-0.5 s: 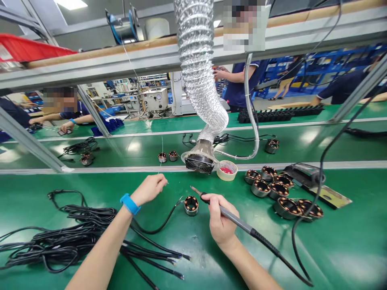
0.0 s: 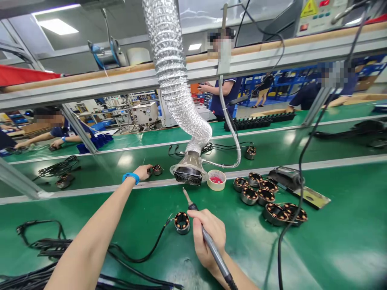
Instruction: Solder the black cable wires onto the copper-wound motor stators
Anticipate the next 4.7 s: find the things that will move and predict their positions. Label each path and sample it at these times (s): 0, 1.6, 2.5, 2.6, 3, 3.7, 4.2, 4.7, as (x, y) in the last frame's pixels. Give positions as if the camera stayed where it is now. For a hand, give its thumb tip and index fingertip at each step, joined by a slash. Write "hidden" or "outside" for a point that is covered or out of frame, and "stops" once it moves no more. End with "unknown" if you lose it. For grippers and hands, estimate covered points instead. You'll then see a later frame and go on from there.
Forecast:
grey soldering iron: (206, 235) (237, 242) (186, 228) (185, 226) (179, 231) (178, 232) (179, 232) (181, 230)
black power cable: (138, 261) (138, 261) (110, 250) (109, 251) (111, 251) (114, 252) (114, 252) (110, 250)
copper-wound motor stator: (149, 171) hidden (212, 213) stops
copper-wound motor stator: (158, 170) hidden (225, 213) stops
left hand: (150, 175)/(153, 168) (230, 216)/(228, 218) (173, 220)/(171, 222) (174, 221)/(171, 223) unknown
right hand: (197, 220)/(190, 213) (229, 220)/(223, 204) (174, 220)/(170, 206) (174, 221)/(170, 207) (168, 222)/(163, 212) (166, 227)/(162, 213) (171, 222)/(164, 212) (172, 222)/(167, 212)

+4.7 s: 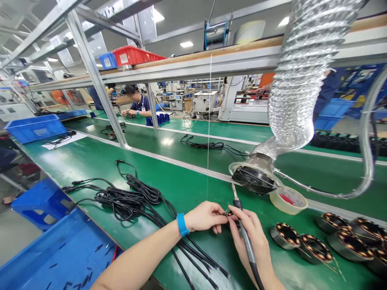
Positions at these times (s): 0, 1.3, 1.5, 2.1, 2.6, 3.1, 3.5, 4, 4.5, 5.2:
grey soldering iron: (244, 233) (242, 235) (241, 235) (255, 235) (258, 233) (242, 225) (244, 231) (253, 233) (289, 271) (292, 268)
black power cable: (171, 209) (174, 214) (174, 214) (185, 214) (182, 213) (185, 215) (192, 213) (196, 213) (193, 211) (193, 211)
left hand: (233, 222)/(227, 222) (235, 220)/(225, 221) (235, 220)/(226, 220) (229, 218)/(223, 220) (229, 217)/(223, 219) (229, 216)/(224, 219) (229, 217)/(224, 221) (229, 218)/(224, 220) (227, 216)/(223, 219) (226, 215)/(222, 219)
right hand: (233, 220)/(229, 207) (234, 222)/(229, 208) (233, 223)/(228, 208) (243, 230)/(238, 211) (239, 223)/(237, 210) (235, 218)/(233, 206) (234, 229)/(237, 207) (236, 223)/(243, 208) (270, 238)/(247, 236) (272, 236)/(250, 233)

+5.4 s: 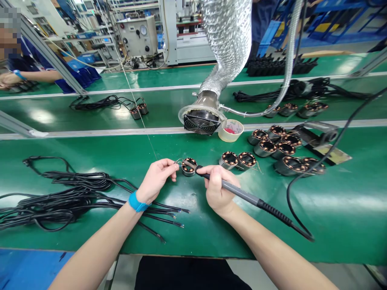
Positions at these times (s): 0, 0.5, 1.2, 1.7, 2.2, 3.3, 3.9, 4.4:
grey soldering iron: (229, 186) (218, 184) (195, 167) (197, 170) (194, 171) (204, 177) (223, 181) (199, 180)
copper-wound motor stator: (189, 167) (189, 167) (188, 168) (187, 167) (184, 166) (172, 155) (169, 142) (169, 142)
black power cable: (127, 184) (127, 184) (148, 196) (123, 187) (124, 187) (154, 184) (162, 179) (146, 198)
left hand: (180, 165)/(178, 169) (180, 164)/(178, 170) (176, 170)/(172, 172) (180, 165)/(178, 169) (178, 161)/(176, 167) (167, 143)/(166, 149) (180, 141)/(177, 139) (197, 173)/(186, 156)
right hand: (214, 167)/(198, 172) (207, 166)/(195, 166) (188, 175)/(184, 156) (187, 173)/(184, 154) (186, 169)/(180, 155) (199, 170)/(193, 158) (214, 169)/(215, 155) (191, 167)/(190, 166)

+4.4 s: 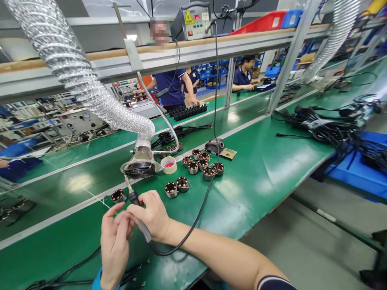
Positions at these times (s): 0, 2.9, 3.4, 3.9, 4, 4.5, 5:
grey soldering iron: (140, 219) (188, 178) (192, 180) (195, 179) (195, 179) (194, 177) (190, 170)
copper-wound motor stator: hidden hidden hidden (141, 210) (151, 205) (178, 179) hidden
copper-wound motor stator: hidden hidden hidden (130, 219) (143, 212) hidden hidden
right hand: (128, 211)/(129, 210) (182, 179)/(181, 180) (186, 180)/(183, 178) (187, 172)/(185, 172) (187, 171)/(185, 172) (185, 168)/(185, 170) (183, 169)/(185, 171)

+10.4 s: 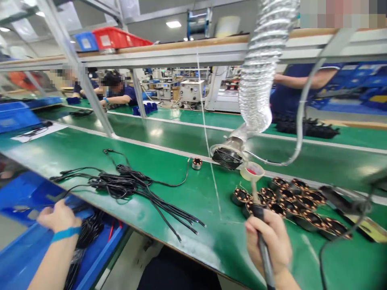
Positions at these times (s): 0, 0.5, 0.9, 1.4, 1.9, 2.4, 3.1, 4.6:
grey soldering iron: (262, 240) (233, 233) (241, 202) (228, 199) (224, 199) (215, 193) (218, 191) (217, 195)
black power cable: hidden hidden (178, 216) (194, 187) (183, 204) stops
copper-wound motor stator: (241, 197) (241, 197) (234, 196) (226, 195) (219, 194) (212, 190) (210, 185) (214, 191)
left hand: (77, 190)/(74, 185) (216, 224)/(214, 235) (187, 214)/(184, 212) (190, 188)/(189, 190) (209, 187)/(204, 188) (209, 180)/(206, 184) (203, 182)/(200, 186) (209, 188)/(204, 190)
right hand: (246, 220)/(244, 220) (223, 217)/(220, 217) (235, 199)/(234, 194) (222, 197)/(217, 194) (214, 198)/(216, 189) (212, 198)/(209, 187) (210, 190)/(211, 183) (205, 198)/(210, 188)

